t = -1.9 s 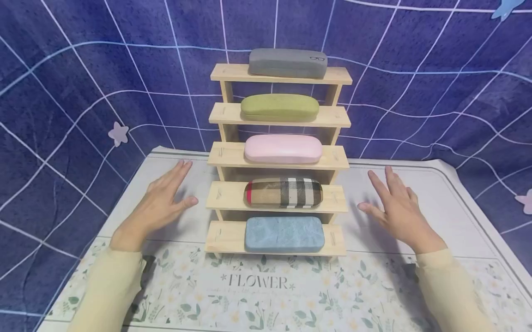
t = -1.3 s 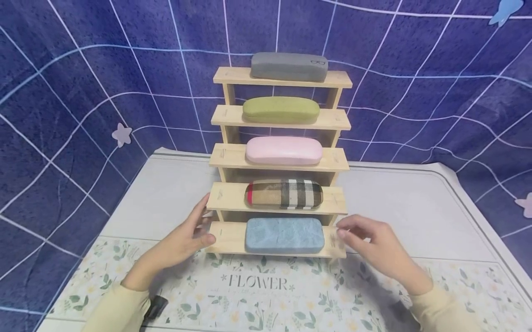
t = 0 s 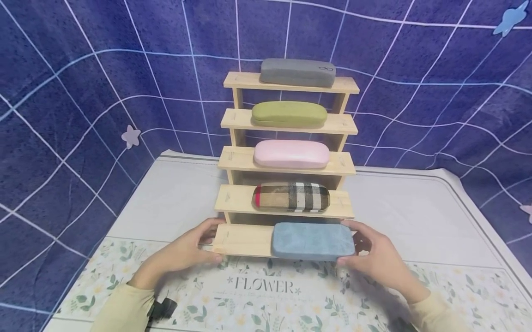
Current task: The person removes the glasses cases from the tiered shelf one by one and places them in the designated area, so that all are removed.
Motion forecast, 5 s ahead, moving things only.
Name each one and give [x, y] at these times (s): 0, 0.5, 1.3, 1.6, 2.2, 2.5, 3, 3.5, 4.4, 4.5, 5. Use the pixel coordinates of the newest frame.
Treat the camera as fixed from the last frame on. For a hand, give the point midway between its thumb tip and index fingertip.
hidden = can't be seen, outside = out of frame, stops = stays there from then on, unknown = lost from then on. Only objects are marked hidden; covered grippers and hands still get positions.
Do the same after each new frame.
blue glasses case: [313, 241] [330, 237] [356, 240] [370, 242] [400, 246] [397, 251] [394, 255] [388, 254] stops
plaid glasses case: [291, 197] [291, 197] [291, 197] [291, 197] [291, 197] [291, 197] [291, 197] [291, 197] [292, 198] [292, 198] [308, 199]
right hand: [334, 241] [350, 237] [376, 241] [391, 242] [421, 244] [415, 247] [413, 256] [401, 223] [310, 197] [308, 197] [320, 198]

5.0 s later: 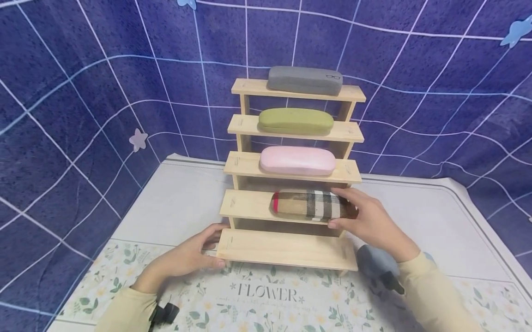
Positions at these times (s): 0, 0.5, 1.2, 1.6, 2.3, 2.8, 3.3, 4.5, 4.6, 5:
plaid glasses case: [313, 205] [335, 202] [362, 206] [385, 210] [398, 234] [394, 236] [393, 237] [396, 242] stops
right hand: [325, 205] [346, 204] [375, 207] [400, 213] [408, 233] [399, 232] [400, 235] [323, 158] [317, 158] [320, 163]

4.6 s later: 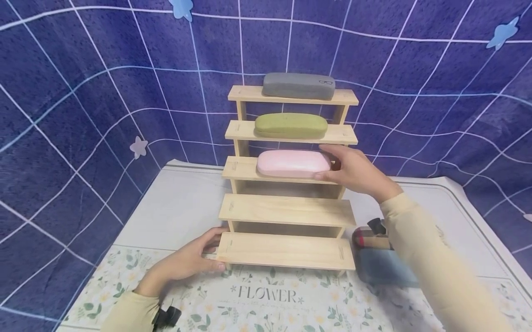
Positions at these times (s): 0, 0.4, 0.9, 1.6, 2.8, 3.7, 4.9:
pink glasses case: [294, 163] [300, 166] [331, 163] [353, 164] [388, 180] [382, 217] [383, 219]
right hand: [312, 161] [315, 165] [344, 163] [367, 166] [400, 189] [392, 217] [384, 196]

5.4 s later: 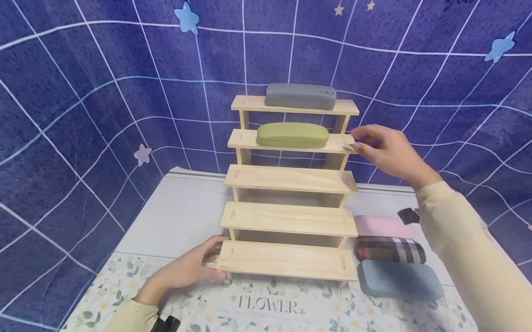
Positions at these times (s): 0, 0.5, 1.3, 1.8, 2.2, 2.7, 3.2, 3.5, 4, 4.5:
green glasses case: [293, 135] [294, 135] [324, 133] [340, 132] [358, 133] [377, 139] [391, 156] [387, 192] [377, 205] [374, 206]
right hand: [346, 141] [308, 136] [337, 131] [354, 131] [371, 134] [390, 141] [401, 164] [398, 193] [385, 205] [378, 205]

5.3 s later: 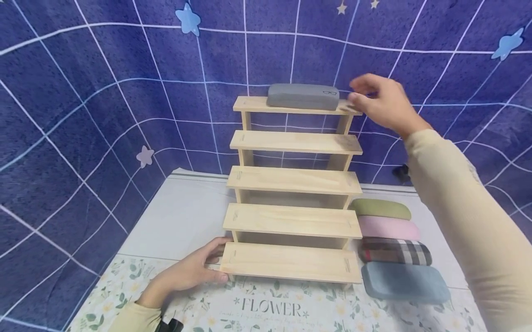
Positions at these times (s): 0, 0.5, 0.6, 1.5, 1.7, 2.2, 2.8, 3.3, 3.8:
gray glasses case: [303, 96] [305, 96] [309, 96] [362, 101] [378, 103] [402, 148] [381, 183] [379, 189] [375, 191]
right hand: [344, 92] [318, 96] [320, 96] [372, 98] [389, 103] [415, 144] [389, 180] [388, 188] [380, 187]

